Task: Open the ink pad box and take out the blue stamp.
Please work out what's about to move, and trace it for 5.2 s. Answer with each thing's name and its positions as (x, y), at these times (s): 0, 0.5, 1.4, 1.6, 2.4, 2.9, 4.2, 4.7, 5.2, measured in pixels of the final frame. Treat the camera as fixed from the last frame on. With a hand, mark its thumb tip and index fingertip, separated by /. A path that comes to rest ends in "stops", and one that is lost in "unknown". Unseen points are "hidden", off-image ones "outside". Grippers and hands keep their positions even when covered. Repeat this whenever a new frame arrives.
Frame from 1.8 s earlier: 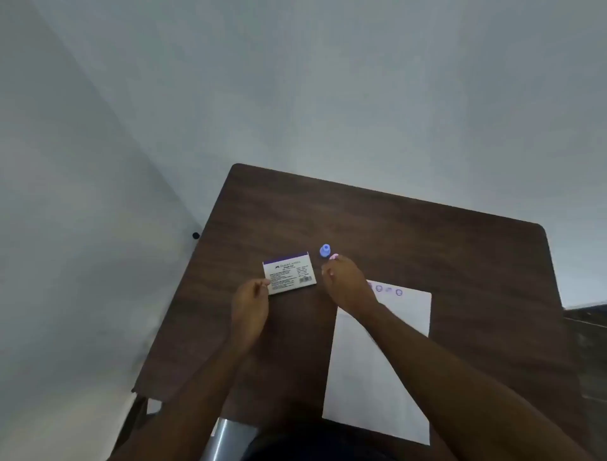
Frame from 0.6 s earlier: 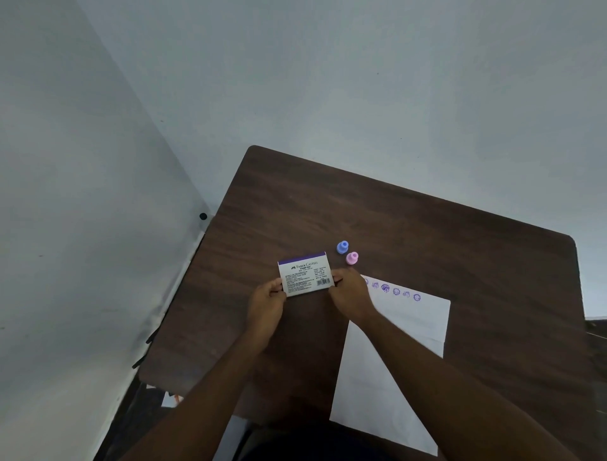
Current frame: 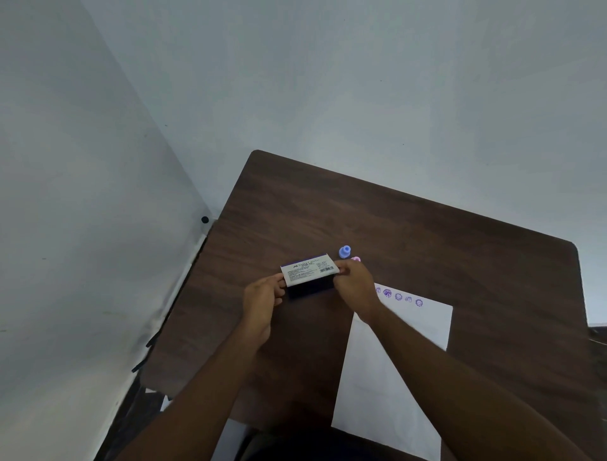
ink pad box with white hinged lid: (310, 277) (305, 267) (299, 258) (302, 258) (304, 249) stops
round blue stamp cap: hidden hidden hidden hidden hidden (334, 248) (328, 249) (315, 249) (284, 263)
left hand: (279, 295)/(288, 278) (274, 278)/(282, 258) (280, 261)/(279, 245) (277, 259)/(278, 246) (294, 264)/(301, 249) (317, 253)/(318, 242) (329, 252)/(329, 244) (316, 259)/(316, 240) (285, 269)/(282, 254)
right hand: (340, 277)/(326, 269) (325, 262)/(324, 250) (312, 251)/(317, 240) (320, 244)/(319, 233) (343, 244)/(347, 249) (342, 247)/(344, 244) (343, 251)/(339, 247) (349, 246)/(339, 247) (342, 248)/(331, 246)

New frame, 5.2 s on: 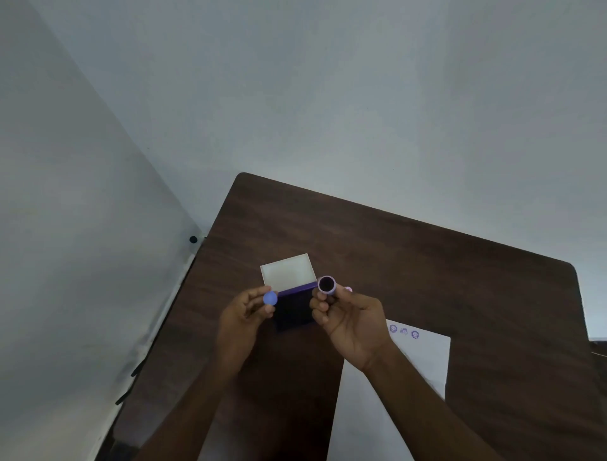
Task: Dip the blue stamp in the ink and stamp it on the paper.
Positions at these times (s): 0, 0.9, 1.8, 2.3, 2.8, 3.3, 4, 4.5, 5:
blue stamp: (327, 285) (307, 289) (303, 290) (297, 307) (288, 311) (286, 309) (357, 322) (430, 339) (437, 342)
round blue stamp cap: (270, 298) (254, 311) hidden hidden hidden hidden (258, 312) stops
left hand: (271, 306)/(269, 289) (276, 305)/(271, 290) (308, 304)/(287, 282) (297, 336)/(273, 291) (292, 328)/(275, 292) (291, 331)/(276, 291) (326, 333)/(322, 307) (398, 339)/(391, 316) (417, 346)/(414, 326)
right hand: (331, 287)/(319, 284) (307, 290)/(296, 290) (309, 290)/(291, 283) (293, 309)/(298, 308) (282, 321)/(291, 306) (286, 309)/(289, 307) (352, 323)/(356, 324) (426, 338)/(430, 341) (432, 339)/(441, 344)

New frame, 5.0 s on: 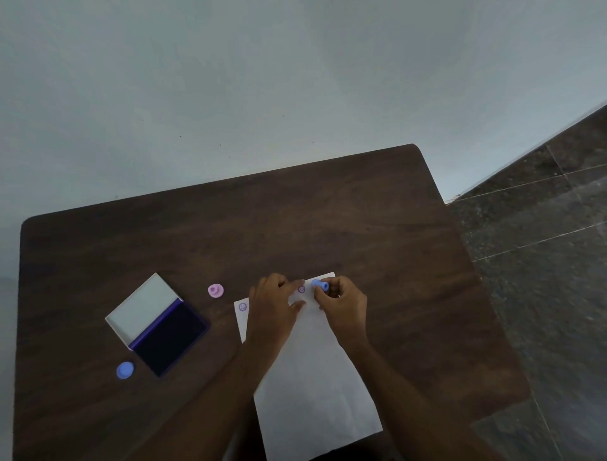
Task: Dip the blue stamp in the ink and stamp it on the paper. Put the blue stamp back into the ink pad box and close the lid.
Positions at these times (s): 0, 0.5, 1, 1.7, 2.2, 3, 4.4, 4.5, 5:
blue stamp: (320, 286) (318, 287) (315, 286) (312, 284) (313, 284) (336, 295) (177, 329) (168, 334) (161, 336)
left hand: (305, 300)/(297, 282) (302, 309)/(292, 293) (302, 300)/(291, 288) (299, 298)/(291, 288) (300, 296)/(290, 287) (303, 298)/(295, 277) (133, 375)/(125, 371) (126, 380)/(120, 374) (134, 374)/(115, 365)
right hand: (315, 287)/(323, 286) (311, 290)/(322, 288) (309, 290)/(317, 286) (307, 283)/(313, 287) (305, 284)/(311, 287) (330, 296)/(339, 296) (176, 334)/(179, 318) (167, 339)/(171, 320) (159, 341)/(163, 322)

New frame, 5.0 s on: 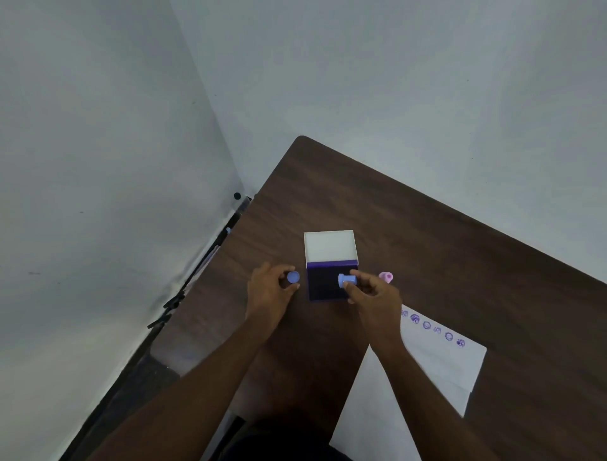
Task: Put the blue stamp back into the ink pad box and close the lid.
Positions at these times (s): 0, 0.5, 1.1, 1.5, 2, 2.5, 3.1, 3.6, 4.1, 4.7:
blue stamp: (347, 280) (344, 279) (335, 281) (331, 284) (332, 284) (329, 282) (337, 282) (375, 268) (382, 265) (380, 266)
round blue stamp cap: (293, 277) (303, 276) (313, 281) (320, 284) (322, 284) (321, 283) (329, 282) (368, 267) hidden hidden
left hand: (297, 285)/(292, 269) (307, 278)/(308, 265) (310, 280)/(320, 266) (319, 289)/(321, 266) (321, 288)/(323, 276) (319, 289)/(321, 274) (325, 287)/(325, 271) (353, 279)/(350, 263) (364, 269)/(360, 255) (354, 276)/(357, 260)
right hand: (347, 282)/(353, 272) (343, 283)/(349, 272) (336, 284)/(341, 273) (330, 288)/(335, 277) (332, 288)/(337, 278) (330, 286)/(333, 277) (335, 287)/(337, 277) (376, 268)/(381, 262) (383, 263)/(382, 266) (383, 276)/(387, 279)

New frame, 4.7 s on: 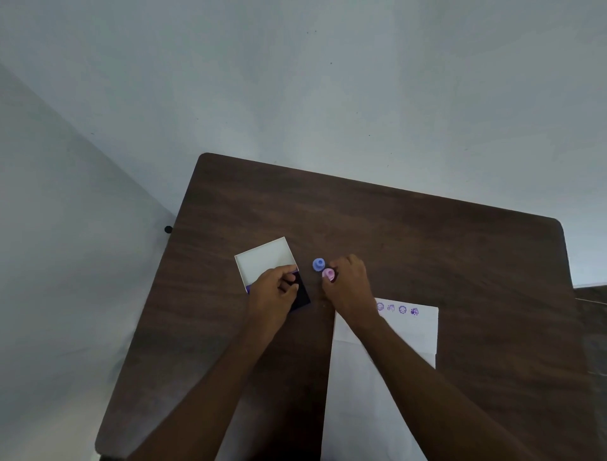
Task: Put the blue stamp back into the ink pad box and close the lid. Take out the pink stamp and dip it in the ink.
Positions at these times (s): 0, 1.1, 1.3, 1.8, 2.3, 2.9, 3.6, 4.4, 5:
pink stamp: (328, 274) (317, 291) (317, 291) (322, 290) (319, 297) (286, 301) (273, 302) (285, 302) (288, 301)
round pink stamp cap: hidden (310, 289) (310, 290) (306, 288) (301, 295) (241, 316) (236, 311) hidden hidden
left hand: (293, 286)/(293, 268) (311, 296)/(303, 283) (310, 296)/(301, 281) (307, 297)/(305, 282) (304, 305)/(301, 286) (243, 324)/(236, 312) (238, 316)/(230, 310) (285, 316)/(273, 283) (284, 321)/(264, 295)
right hand: (325, 273)/(330, 276) (317, 287)/(314, 286) (317, 290)/(314, 288) (326, 289)/(318, 289) (326, 299)/(313, 296) (289, 303)/(282, 301) (275, 304)/(270, 301) (286, 301)/(267, 295) (291, 299)/(273, 292)

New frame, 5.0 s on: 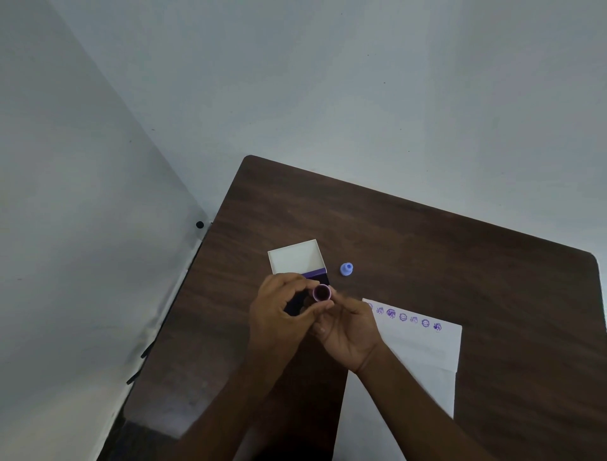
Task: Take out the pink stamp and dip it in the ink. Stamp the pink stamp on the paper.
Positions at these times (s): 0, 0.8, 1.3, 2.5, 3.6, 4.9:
pink stamp: (322, 294) (318, 292) (309, 295) (319, 296) (466, 332) (455, 331)
left hand: (316, 313)/(298, 287) (305, 318)/(282, 271) (299, 320)/(285, 276) (316, 318)/(303, 276) (442, 340)/(435, 318) (433, 340)/(432, 318)
right hand: (327, 291)/(308, 285) (312, 290)/(318, 294) (304, 296)/(310, 292) (313, 302)/(322, 293) (466, 328)/(464, 333) (453, 327)/(456, 332)

